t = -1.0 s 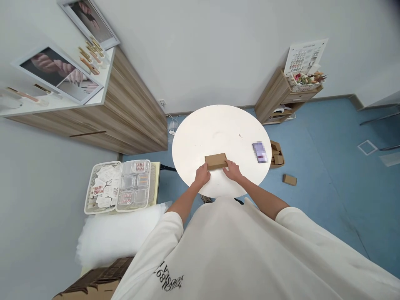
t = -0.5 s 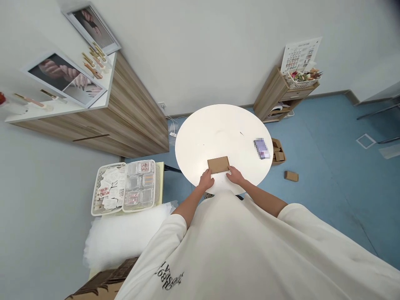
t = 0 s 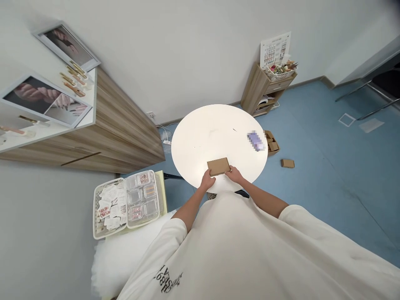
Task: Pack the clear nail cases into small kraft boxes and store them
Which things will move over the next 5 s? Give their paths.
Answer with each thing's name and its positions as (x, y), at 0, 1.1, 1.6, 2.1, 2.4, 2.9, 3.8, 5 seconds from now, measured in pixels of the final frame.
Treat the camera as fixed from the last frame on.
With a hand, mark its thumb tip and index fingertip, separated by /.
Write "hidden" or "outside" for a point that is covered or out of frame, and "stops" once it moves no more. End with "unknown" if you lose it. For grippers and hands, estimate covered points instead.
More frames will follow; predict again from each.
small kraft box: (219, 167) (289, 134) hidden hidden hidden hidden hidden hidden
left hand: (214, 179)/(212, 169) (284, 148)/(282, 138) (286, 148)/(281, 138) (280, 147)/(277, 139) (269, 150)/(265, 141) (237, 169)/(233, 160) (190, 202)/(185, 196) (140, 218)/(131, 216)
right hand: (226, 173)/(226, 169) (293, 143)/(296, 136) (295, 151)/(293, 148) (287, 147)/(283, 144) (277, 146)/(273, 143) (247, 162)/(242, 158) (197, 187)/(192, 187) (150, 211)/(146, 210)

